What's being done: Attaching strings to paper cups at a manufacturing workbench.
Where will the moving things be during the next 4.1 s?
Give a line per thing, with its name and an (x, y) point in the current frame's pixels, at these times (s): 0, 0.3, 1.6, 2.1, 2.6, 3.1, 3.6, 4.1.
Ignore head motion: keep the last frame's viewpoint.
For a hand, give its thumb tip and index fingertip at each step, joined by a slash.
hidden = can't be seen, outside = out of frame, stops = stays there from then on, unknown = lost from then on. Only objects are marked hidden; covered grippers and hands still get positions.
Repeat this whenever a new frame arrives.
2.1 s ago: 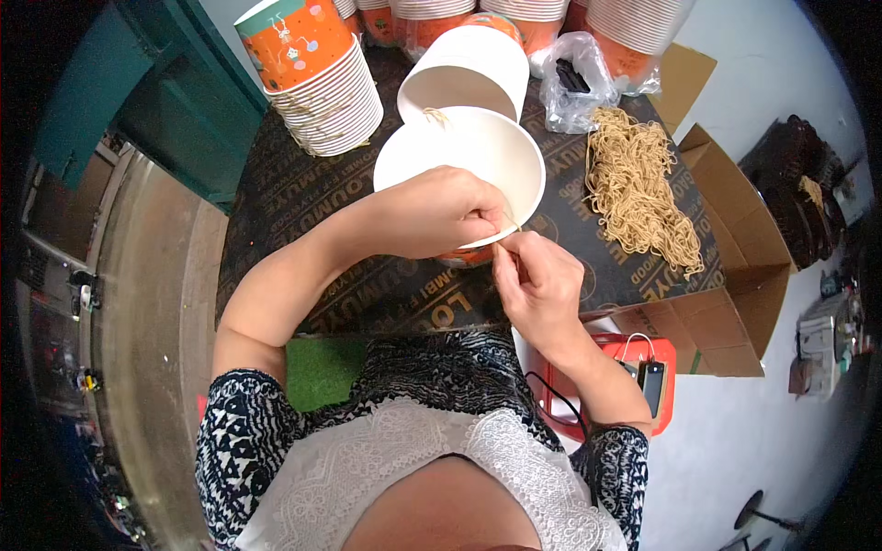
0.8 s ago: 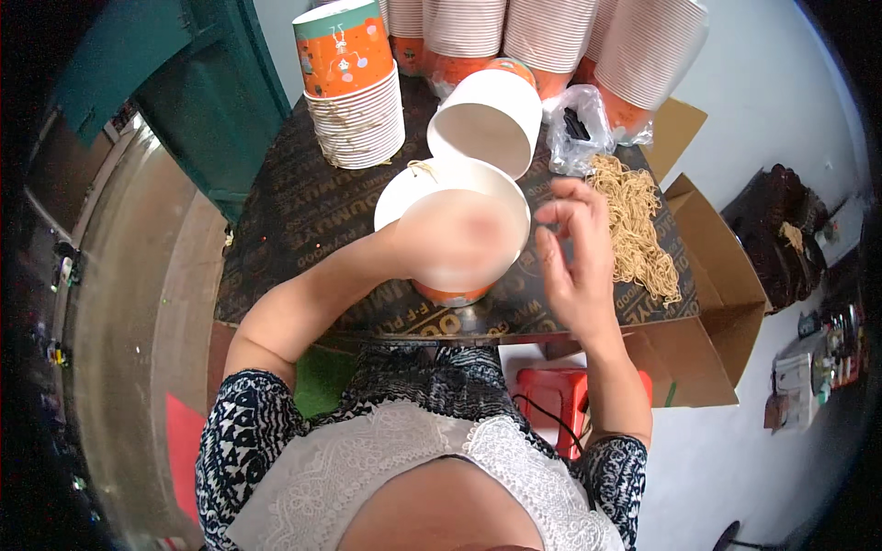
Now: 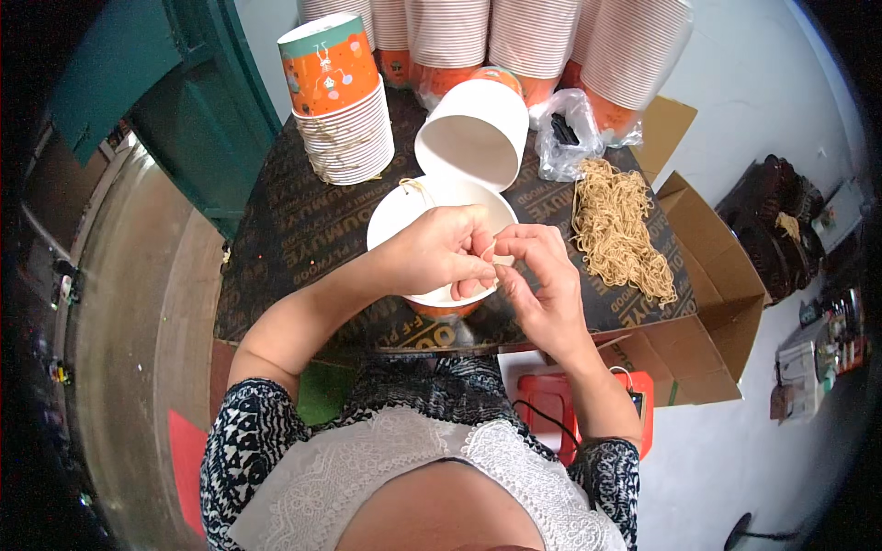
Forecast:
orange printed paper cup: (442, 242) (438, 243) (445, 227) (451, 223) (446, 226) (447, 224) (446, 224) (452, 229)
piece of tan string: (492, 251) (494, 251) (485, 273) (487, 244) (482, 264) (484, 261) (487, 266) (482, 270)
left hand: (490, 273)/(482, 261) (483, 280)/(475, 263) (477, 277)/(477, 265) (472, 266)/(476, 262) (474, 259)/(467, 255) (474, 252)/(464, 253) (468, 263)/(460, 262) (467, 256)/(458, 255)
right hand: (502, 271)/(501, 250) (497, 267)/(500, 258) (498, 268)/(496, 264) (491, 266)/(489, 266) (492, 263)/(495, 268) (500, 267)/(508, 266) (503, 270)/(509, 266) (534, 274)/(517, 278)

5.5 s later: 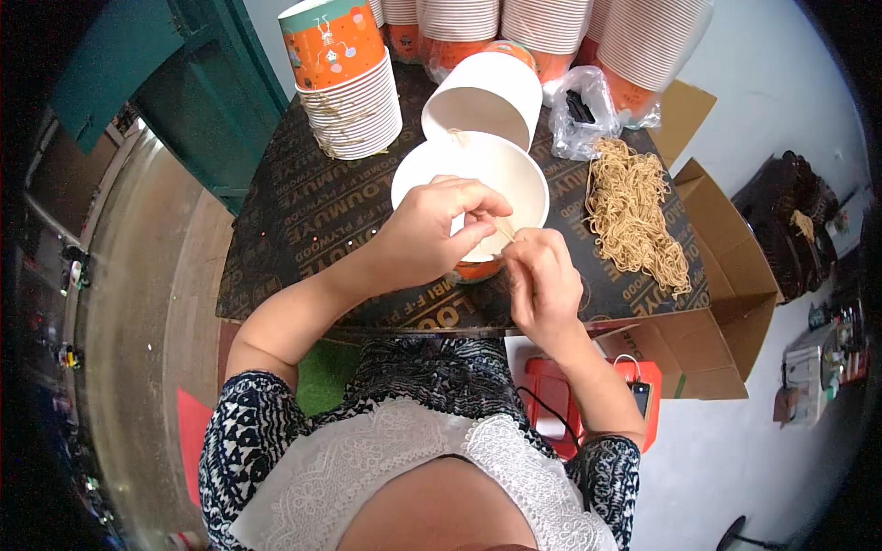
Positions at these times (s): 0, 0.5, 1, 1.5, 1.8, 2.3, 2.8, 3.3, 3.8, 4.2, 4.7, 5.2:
orange printed paper cup: (471, 200) (463, 209) (459, 210) (458, 209) (457, 210) (474, 204) (384, 205) (206, 10) (316, 8) (335, 35) stops
piece of tan string: (504, 231) (501, 219) (506, 228) (500, 219) (499, 222) (548, 225) (479, 204) (188, 19) hidden hidden hidden hidden
left hand: (492, 229)/(497, 215) (471, 272)/(477, 267) (485, 250)/(490, 244) (476, 260)/(488, 257) (478, 257)/(479, 257) (438, 239)/(439, 237) (326, 158)/(316, 157) outside (412, 7)/outside (362, 10)/outside (462, 96)/(463, 85) (441, 91)/(449, 80)
right hand: (512, 255)/(509, 250) (511, 258)/(516, 249) (504, 267)/(505, 260) (506, 261)/(506, 263) (505, 263)/(507, 264) (537, 254)/(539, 261) (550, 280)/(544, 256) (577, 280)/(570, 278) (569, 287)/(566, 282) (565, 283)/(563, 281) (564, 282)/(560, 283) (557, 282)/(560, 281)

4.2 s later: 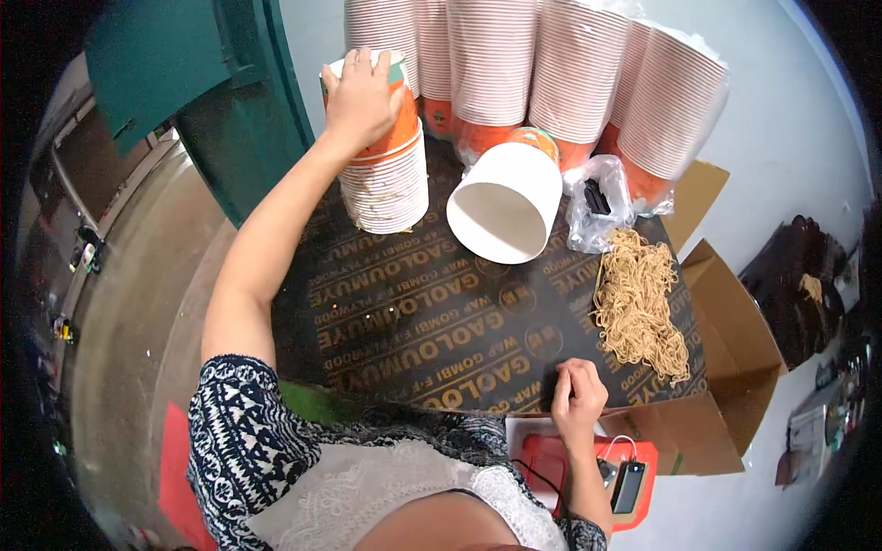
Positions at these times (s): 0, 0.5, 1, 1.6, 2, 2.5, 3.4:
orange printed paper cup: (500, 218) (504, 220) (497, 220) (510, 271) (446, 280) (444, 292) (444, 292)
piece of tan string: hidden hidden hidden hidden hidden (597, 288) (600, 332)
left hand: (401, 87)/(383, 53) (487, 188)/(489, 178) (468, 179)/(476, 170) (474, 207)/(498, 191) (391, 238)/(406, 232) (363, 247)/(360, 217) (496, 381)/(507, 379)
right hand: (566, 372)/(565, 370) (565, 371)/(562, 372) (559, 370)/(561, 370) (564, 375)/(564, 373) (599, 329)/(601, 324) (597, 307)/(599, 306) (612, 338)/(608, 332)

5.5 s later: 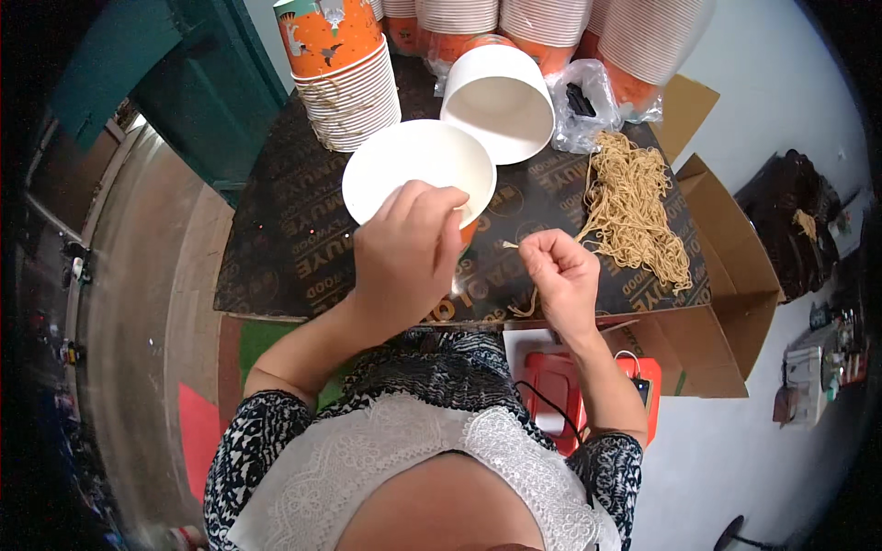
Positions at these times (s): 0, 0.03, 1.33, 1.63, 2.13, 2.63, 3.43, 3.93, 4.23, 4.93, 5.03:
orange printed paper cup: (420, 185) (420, 184) (456, 182) (456, 182) (466, 197) (461, 200) (471, 189) (457, 193) stops
piece of tan string: (520, 247) (521, 244) (551, 275) (553, 273) (521, 257) (531, 301) (546, 266) (524, 299) stops
left hand: (461, 230)/(462, 203) (465, 226)/(465, 200) (469, 285)/(465, 286) (464, 259)/(468, 254) (418, 161)/(423, 165) (418, 172)/(427, 171) (455, 154)/(466, 146) (434, 230)/(454, 216) (434, 244)/(450, 231) (425, 245)/(437, 235) (432, 243)/(435, 236)
right hand: (523, 248)/(518, 250) (524, 246)/(519, 248) (484, 295)/(482, 296) (494, 292)/(493, 295) (523, 261)/(521, 263) (522, 207)/(521, 203) (537, 168)/(539, 172) (515, 231)/(520, 230) (514, 236)/(519, 235) (518, 238)/(521, 236) (522, 237)/(525, 235)

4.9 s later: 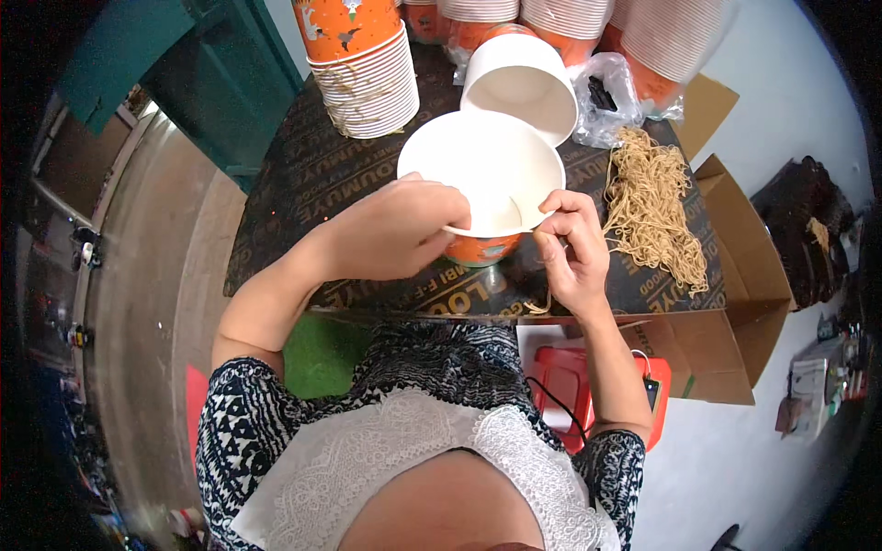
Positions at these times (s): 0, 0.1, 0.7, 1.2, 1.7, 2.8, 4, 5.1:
orange printed paper cup: (481, 185) (478, 187) (458, 188) (456, 186) (453, 186) (418, 189) (428, 191) (436, 192)
piece of tan string: (547, 298) (545, 295) (508, 248) (504, 245) (567, 260) (500, 207) (501, 214) (502, 207)
left hand: (445, 236)/(458, 227) (452, 235)/(455, 228) (461, 203)/(473, 205) (482, 227)/(493, 216) (477, 229)/(476, 232) (487, 234)/(476, 228) (484, 211)/(477, 207) (482, 230)/(484, 220)
right hand: (539, 233)/(543, 231) (543, 232)/(547, 230) (512, 257)/(521, 262) (503, 251)/(515, 257) (496, 250)/(502, 251) (504, 226)/(505, 217) (496, 241)/(499, 230) (502, 223)/(503, 210)

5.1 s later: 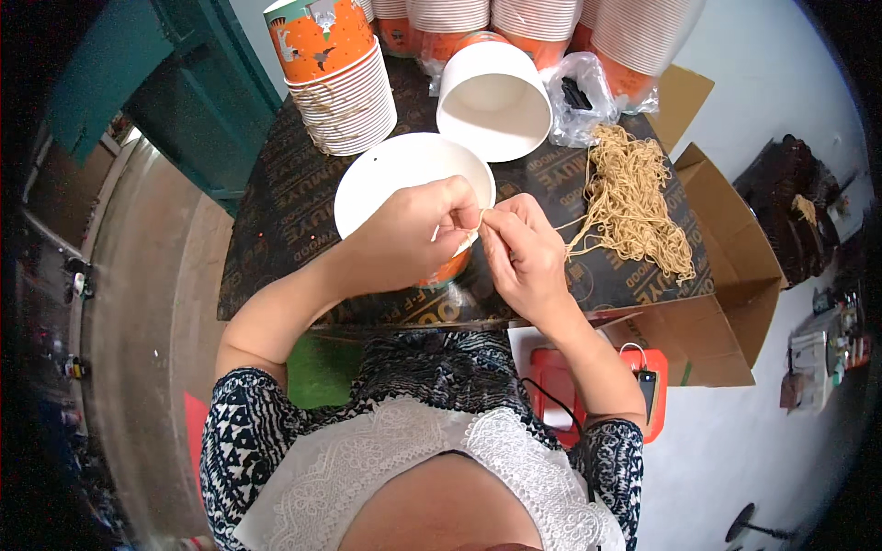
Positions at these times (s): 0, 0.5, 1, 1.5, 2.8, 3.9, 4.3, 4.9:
orange printed paper cup: (416, 204) (415, 198) (415, 198) (414, 194) (416, 196) (415, 217) (380, 177) (434, 207)
piece of tan string: (481, 214) (476, 218) (475, 223) (469, 236) (476, 243) (494, 259) (460, 240) (544, 211)
left hand: (463, 237)/(465, 228) (463, 222)/(460, 218) (464, 226)/(458, 221) (445, 204)/(438, 207) (462, 240)/(465, 235) (344, 175)/(379, 139) (370, 227)/(360, 213) (468, 276)/(463, 250)
right hand: (483, 229)/(482, 216) (488, 225)/(482, 211) (480, 240)/(481, 230) (481, 259)/(484, 247) (477, 235)/(469, 248) (513, 274)/(510, 269) (482, 296)/(478, 293) (612, 238)/(566, 214)

